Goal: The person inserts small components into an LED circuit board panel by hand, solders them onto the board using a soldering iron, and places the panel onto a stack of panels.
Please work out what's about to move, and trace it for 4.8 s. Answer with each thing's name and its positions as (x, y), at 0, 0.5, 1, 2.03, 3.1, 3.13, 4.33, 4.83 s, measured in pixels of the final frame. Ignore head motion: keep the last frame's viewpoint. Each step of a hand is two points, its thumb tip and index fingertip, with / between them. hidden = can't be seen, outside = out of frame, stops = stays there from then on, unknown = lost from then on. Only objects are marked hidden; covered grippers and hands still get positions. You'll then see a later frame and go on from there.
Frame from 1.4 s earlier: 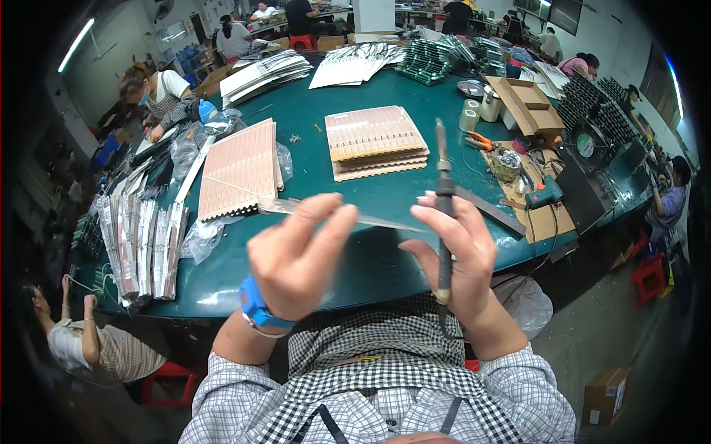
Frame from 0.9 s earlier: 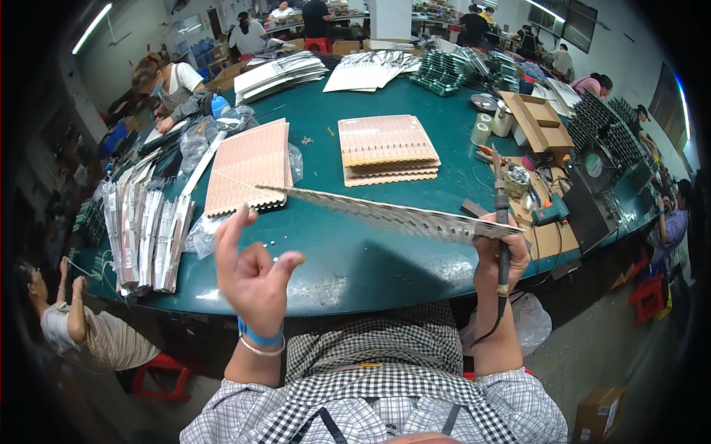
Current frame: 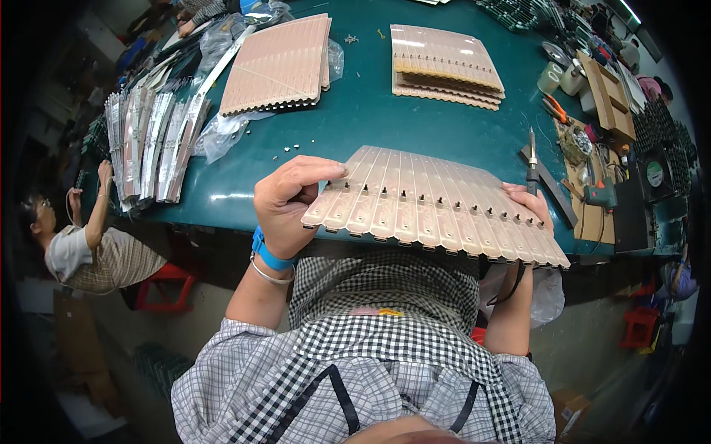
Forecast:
pink LED circuit board panel: (428, 198) (428, 201) (427, 206) (440, 209) (438, 217) (440, 214) (446, 52) (442, 52)
soldering iron: (532, 186) (534, 187) (532, 187) (524, 188) (525, 207) (532, 204) (541, 196) (538, 199)
left hand: (347, 194)/(338, 168) (340, 204)/(324, 177) (327, 208)/(318, 192) (311, 202)/(299, 179) (275, 237)/(311, 239) (284, 239)/(315, 238) (396, 57)/(393, 57) (398, 62)/(382, 64)
right hand: (507, 213)/(514, 192) (507, 219)/(515, 196) (509, 221)/(515, 199) (494, 214)/(506, 197) (495, 222)/(502, 208) (499, 220)/(505, 207) (526, 197)/(533, 189) (525, 198)/(531, 191)

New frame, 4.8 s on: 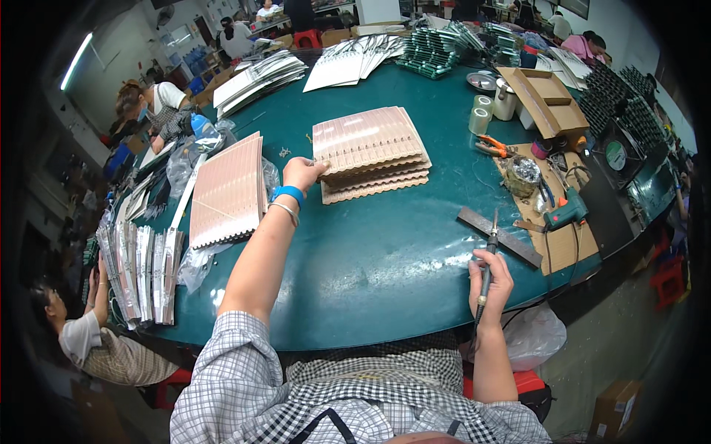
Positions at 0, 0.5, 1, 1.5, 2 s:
left hand: (328, 164)/(317, 169) (325, 166)/(308, 164) (323, 177)/(311, 170) (193, 227)/(189, 232) (208, 234)/(198, 239)

